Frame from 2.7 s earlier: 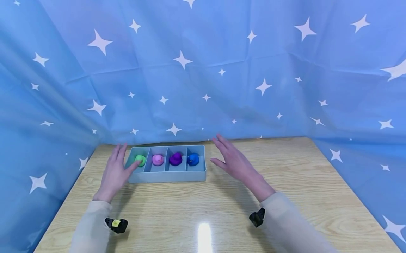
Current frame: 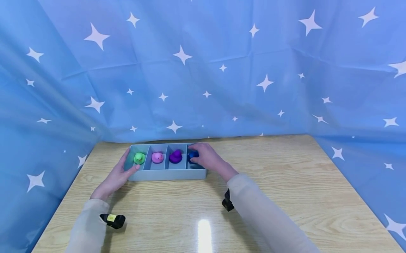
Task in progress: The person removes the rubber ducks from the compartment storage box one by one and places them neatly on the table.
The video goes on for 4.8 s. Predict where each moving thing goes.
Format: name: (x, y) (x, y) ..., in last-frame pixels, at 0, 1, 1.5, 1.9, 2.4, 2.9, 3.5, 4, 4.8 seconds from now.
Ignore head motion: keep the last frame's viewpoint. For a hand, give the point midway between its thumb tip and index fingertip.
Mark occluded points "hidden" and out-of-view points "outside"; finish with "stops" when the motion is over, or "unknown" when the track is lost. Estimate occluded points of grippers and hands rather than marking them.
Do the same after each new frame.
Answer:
blue rubber duck: (193, 157) (193, 156) (192, 157) (192, 160) (193, 160) (192, 158) (192, 157) (193, 154) (201, 150)
right hand: (194, 154) (194, 154) (196, 155) (195, 157) (195, 157) (194, 156) (194, 156) (194, 151) (203, 148)

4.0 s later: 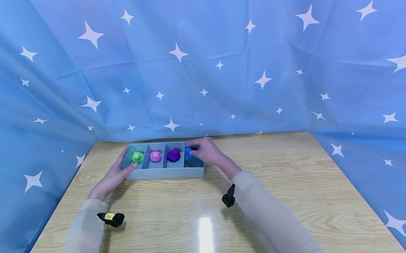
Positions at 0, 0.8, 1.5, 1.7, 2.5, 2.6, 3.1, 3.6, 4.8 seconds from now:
blue rubber duck: (190, 153) (199, 149) (212, 148) (215, 150) (220, 156) (221, 156) (223, 159) stops
right hand: (192, 150) (201, 147) (217, 144) (219, 147) (224, 153) (225, 153) (227, 155) stops

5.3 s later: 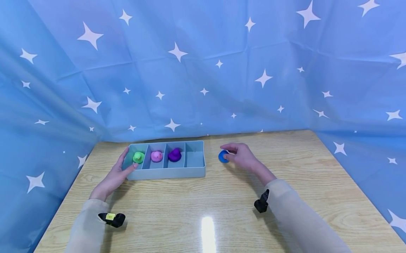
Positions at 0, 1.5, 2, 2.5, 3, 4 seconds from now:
right hand: (227, 152) (200, 144) (188, 149) (181, 151) (179, 149) (176, 151)

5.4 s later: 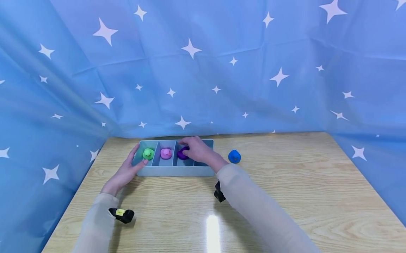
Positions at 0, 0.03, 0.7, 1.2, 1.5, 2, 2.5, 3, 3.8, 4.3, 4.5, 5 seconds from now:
right hand: (185, 147) (185, 147) (188, 147) (190, 148) (190, 152) (189, 155) (187, 158) (185, 155) (185, 150) (186, 146) (185, 146) (191, 147)

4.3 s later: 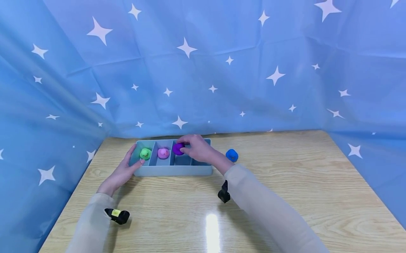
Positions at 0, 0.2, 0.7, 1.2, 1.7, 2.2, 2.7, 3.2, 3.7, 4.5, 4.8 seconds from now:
purple rubber duck: (178, 149) (178, 149) (184, 149) (192, 148) (199, 148) (203, 149) (213, 146) (224, 145) (234, 145) (243, 147) (246, 148)
right hand: (183, 146) (182, 146) (188, 147) (195, 146) (202, 147) (206, 148) (216, 145) (228, 144) (238, 143) (249, 144) (252, 146)

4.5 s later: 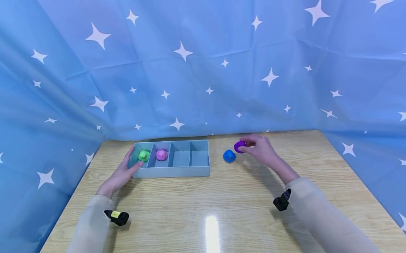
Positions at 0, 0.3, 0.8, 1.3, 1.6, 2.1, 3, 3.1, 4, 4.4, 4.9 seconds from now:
purple rubber duck: (240, 147) (243, 148) (246, 151) (243, 154) stops
right hand: (245, 145) (248, 146) (251, 150) (248, 154) (248, 155) (249, 155) (248, 156) (247, 156) (248, 151) (249, 147) (247, 141)

